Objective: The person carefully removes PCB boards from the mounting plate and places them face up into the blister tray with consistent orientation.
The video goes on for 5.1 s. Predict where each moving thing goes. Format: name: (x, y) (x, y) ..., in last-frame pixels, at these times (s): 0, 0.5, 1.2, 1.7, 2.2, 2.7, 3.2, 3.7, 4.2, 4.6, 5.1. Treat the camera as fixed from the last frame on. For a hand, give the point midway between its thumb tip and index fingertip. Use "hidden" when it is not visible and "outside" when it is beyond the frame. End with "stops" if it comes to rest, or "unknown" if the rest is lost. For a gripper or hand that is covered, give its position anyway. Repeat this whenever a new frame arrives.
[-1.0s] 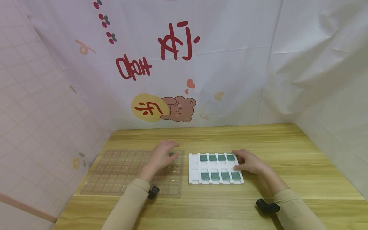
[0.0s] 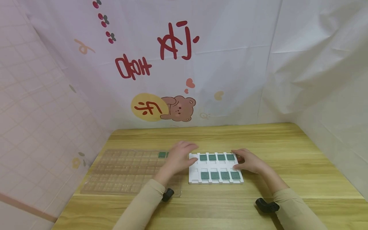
left hand: (198, 154) (204, 152) (205, 155) stops

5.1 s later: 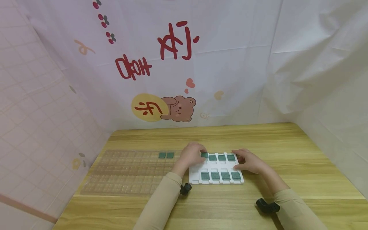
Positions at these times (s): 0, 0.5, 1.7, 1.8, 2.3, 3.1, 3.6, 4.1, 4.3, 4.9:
small green square PCB: (205, 155) (202, 152) (181, 152) (180, 152) (178, 153) stops
left hand: (206, 157) (204, 153) (183, 154) (182, 154) (179, 154) stops

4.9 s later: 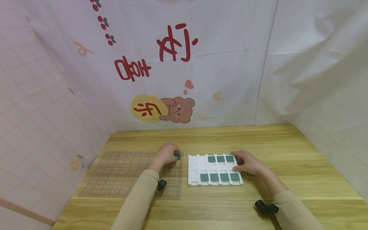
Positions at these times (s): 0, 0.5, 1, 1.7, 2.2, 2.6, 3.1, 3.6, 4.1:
left hand: (178, 157) (181, 156) (184, 153) (195, 152) (202, 159) (206, 169) (206, 176) (205, 180) (203, 182)

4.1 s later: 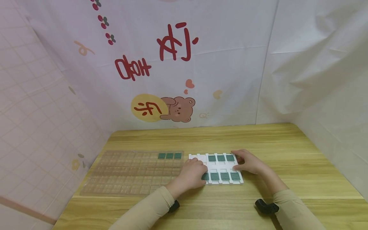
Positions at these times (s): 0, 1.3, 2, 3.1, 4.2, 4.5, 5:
small green square PCB: (205, 176) (206, 176) (205, 176) (193, 163) (169, 157) (163, 156) (161, 159)
left hand: (204, 181) (204, 179) (203, 180) (194, 164) (172, 158) (167, 158) (163, 160)

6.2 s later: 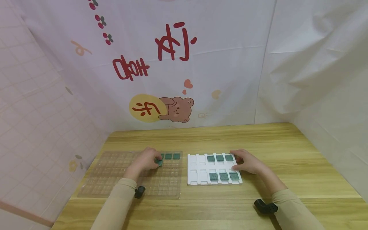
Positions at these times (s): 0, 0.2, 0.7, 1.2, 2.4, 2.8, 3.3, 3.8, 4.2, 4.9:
left hand: (160, 164) (160, 164) (160, 164) (160, 163) (176, 155) (184, 157) (198, 159) (208, 158) (214, 154) (214, 154)

